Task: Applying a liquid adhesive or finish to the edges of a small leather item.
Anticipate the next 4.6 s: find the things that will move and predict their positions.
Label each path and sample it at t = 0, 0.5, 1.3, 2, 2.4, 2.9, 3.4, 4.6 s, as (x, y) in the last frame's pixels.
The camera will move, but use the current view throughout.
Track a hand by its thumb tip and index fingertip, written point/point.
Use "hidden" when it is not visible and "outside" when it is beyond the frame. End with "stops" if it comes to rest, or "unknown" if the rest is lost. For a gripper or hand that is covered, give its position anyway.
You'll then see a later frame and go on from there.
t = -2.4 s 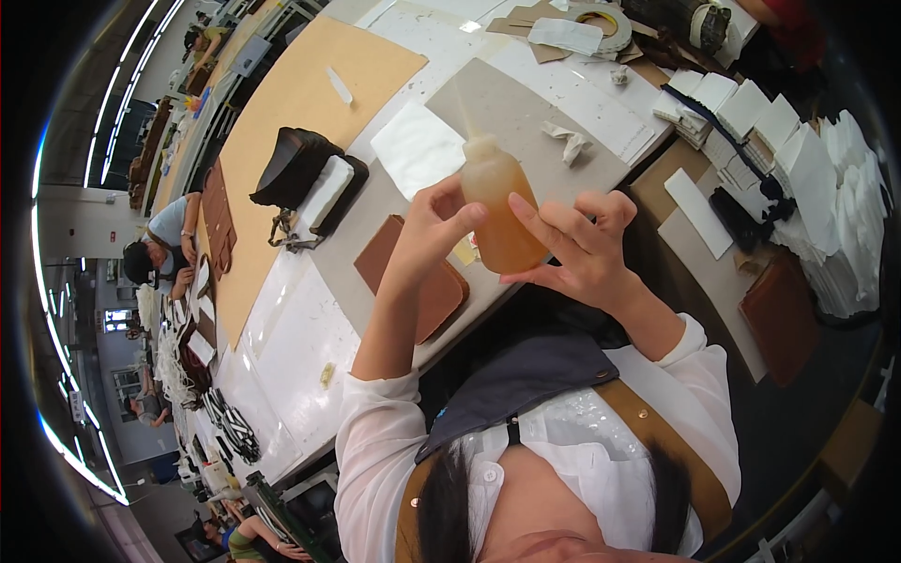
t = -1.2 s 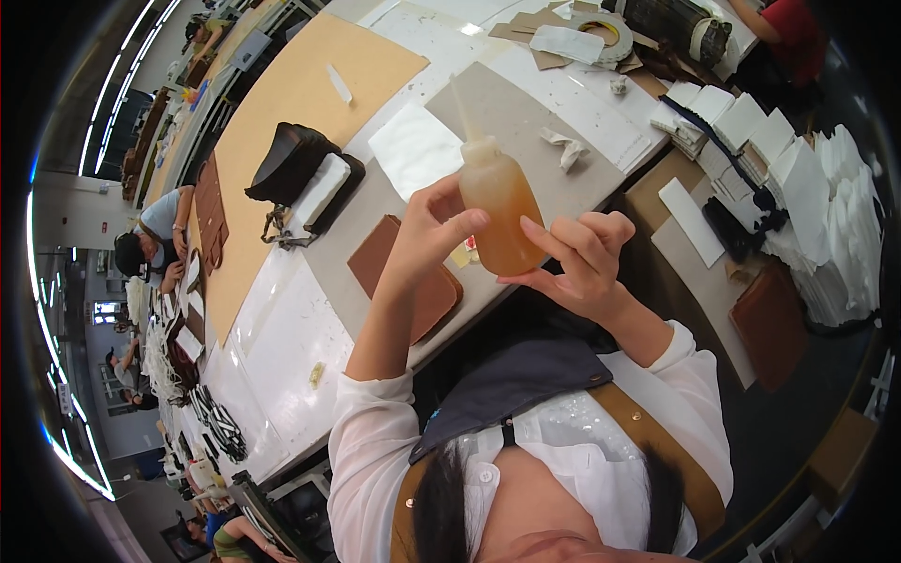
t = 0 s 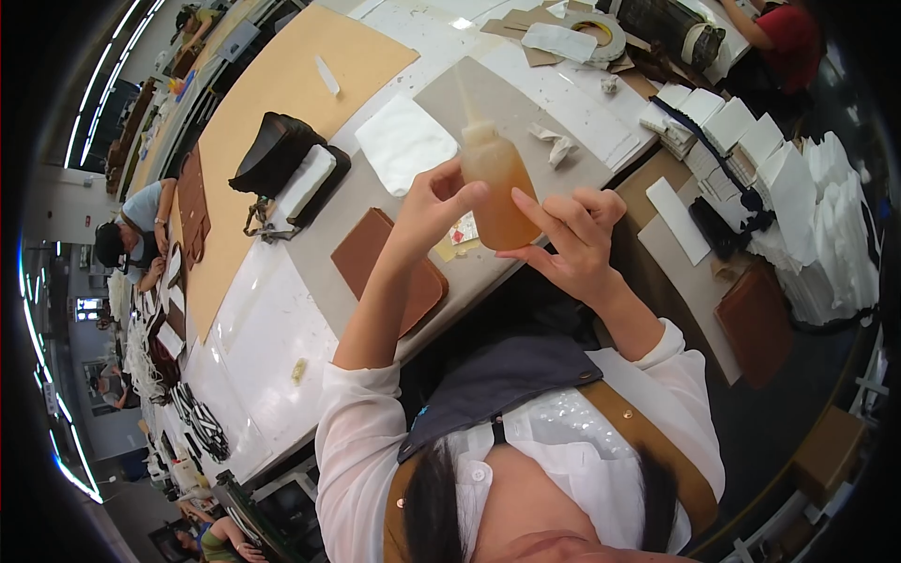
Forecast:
squeeze bottle of amber liquid: (497, 189) (496, 189) (495, 189) (485, 177) (490, 183) (490, 185) (488, 182) (462, 160)
small crumpled white cloth: (556, 144) (556, 144) (556, 144) (556, 144) (556, 144) (556, 144) (556, 144) (529, 155)
left hand: (489, 187)/(489, 167) (488, 188)/(492, 166) (485, 188)/(489, 161) (473, 182)/(474, 152) (477, 183)/(480, 159) (477, 182)/(481, 160) (477, 182)/(480, 158) (464, 167)/(451, 142)
right hand: (504, 255)/(521, 195) (501, 256)/(526, 193) (499, 258)/(528, 205) (509, 243)/(523, 217) (508, 248)/(520, 199) (508, 247)/(525, 199) (508, 249)/(524, 204) (540, 153)/(534, 136)

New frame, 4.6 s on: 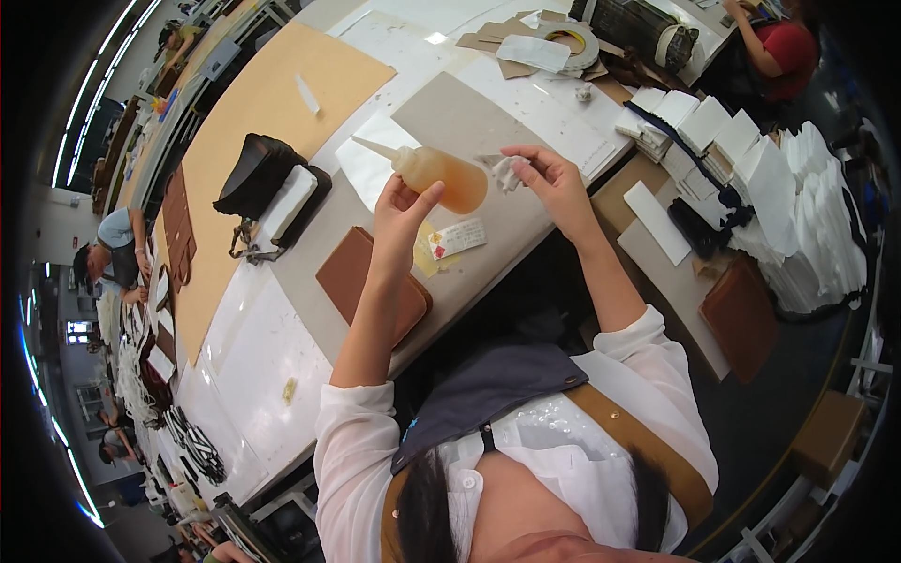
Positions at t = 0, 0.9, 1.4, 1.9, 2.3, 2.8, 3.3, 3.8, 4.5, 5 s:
squeeze bottle of amber liquid: (441, 177) (432, 176) (450, 182) (451, 189) (447, 183) (448, 186) (451, 178) (444, 179) (456, 186) (459, 189)
small crumpled white cloth: (505, 169) (483, 177) (499, 189) (527, 182) (509, 196) (546, 181) (515, 195) (516, 188) (500, 186) (508, 200)
left hand: (442, 185)/(430, 161) (437, 188)/(424, 159) (453, 196)/(439, 167) (449, 203)/(436, 169) (446, 195)/(433, 164) (438, 191)/(434, 169) (445, 187)/(434, 160) (444, 192)/(424, 162) (464, 203)/(440, 167) (466, 207)/(447, 170)
right hand: (516, 166)/(510, 150) (487, 204)/(481, 184) (497, 200)/(496, 182) (514, 190)/(517, 172) (504, 206)/(503, 178) (525, 183)/(526, 174) (505, 196)/(500, 165) (539, 178)/(505, 163) (494, 197)/(484, 162) (509, 207)/(488, 174)

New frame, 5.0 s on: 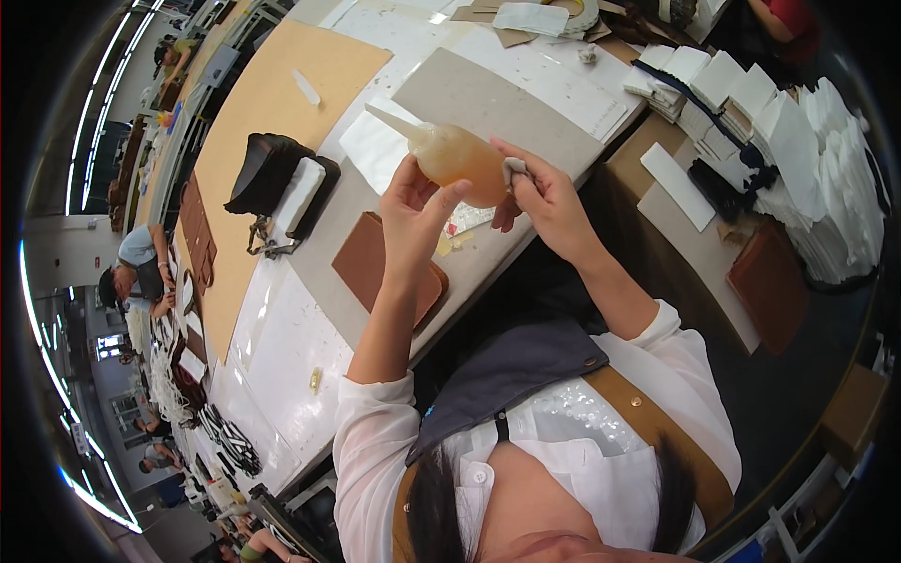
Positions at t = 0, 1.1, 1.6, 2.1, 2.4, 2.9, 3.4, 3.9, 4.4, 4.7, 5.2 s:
squeeze bottle of amber liquid: (460, 163) (436, 158) (440, 160) (442, 159) (441, 160) (444, 164) (454, 169) (458, 170) (456, 169) (448, 143) (466, 156)
small crumpled white cloth: (514, 170) (540, 178) (518, 210) (523, 211) (526, 213) (542, 178) (530, 188) (533, 192) (538, 197) (568, 191) (579, 200)
left hand: (467, 181)/(446, 145) (413, 160)/(433, 136) (409, 163)/(431, 143) (413, 164)/(435, 141) (417, 165)/(432, 141) (427, 173)/(429, 144) (457, 191)/(436, 145) (459, 192)/(440, 148) (453, 186)/(436, 145) (455, 152)/(436, 125) (466, 189)/(437, 163)
right hand: (515, 177)/(491, 145) (537, 186)/(512, 138) (496, 217)/(485, 180) (498, 218)/(486, 179) (504, 211)/(496, 187) (509, 186)/(514, 162) (500, 188)/(491, 164) (495, 187)/(494, 166) (501, 190)/(500, 163) (531, 181)/(524, 147) (540, 191)/(540, 164)

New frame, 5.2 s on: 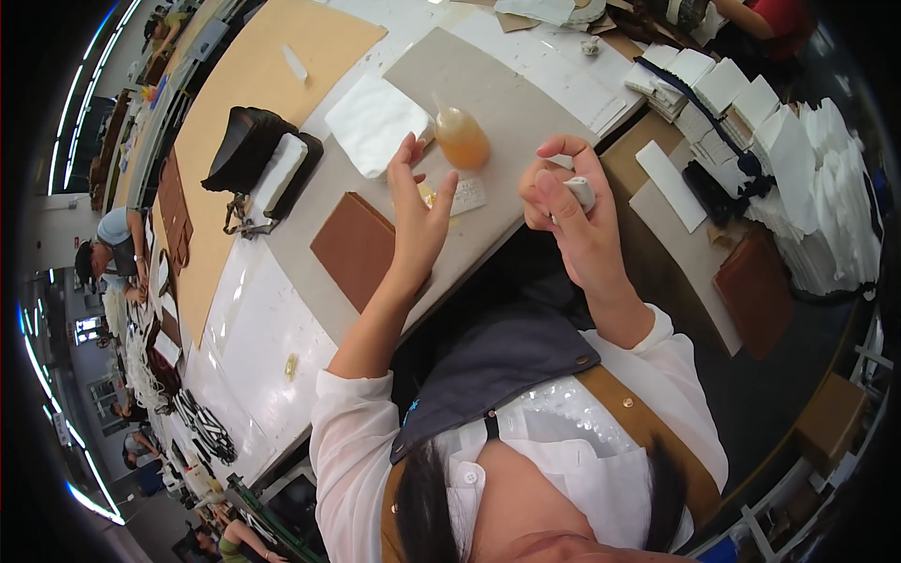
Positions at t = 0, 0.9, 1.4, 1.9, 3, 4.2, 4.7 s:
small crumpled white cloth: (579, 193) (563, 218) (562, 216) (539, 235) (503, 141) (494, 150) (488, 154)
left hand: (454, 173)/(426, 145) (486, 191)/(507, 208) (497, 201)/(494, 197) (544, 244)/(549, 202) (449, 142)/(424, 122) (462, 150)/(433, 123) (463, 152)/(433, 125)
right hand: (539, 181)/(539, 152) (512, 213)/(530, 167) (513, 210)/(525, 168) (580, 207)/(462, 198) (499, 141)/(500, 126) (490, 149)/(487, 143) (488, 152)/(488, 141)

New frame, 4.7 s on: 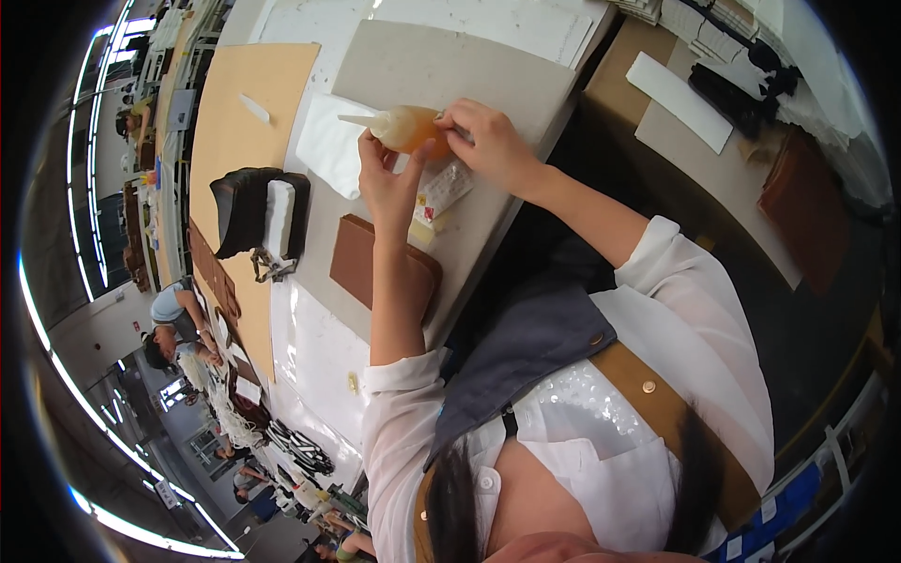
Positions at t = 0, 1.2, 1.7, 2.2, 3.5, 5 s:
right hand: (459, 130)/(453, 119) (468, 139)/(463, 135) (463, 138)/(458, 132) (469, 145)/(462, 140) (467, 142)/(460, 136) (451, 136)/(451, 130)

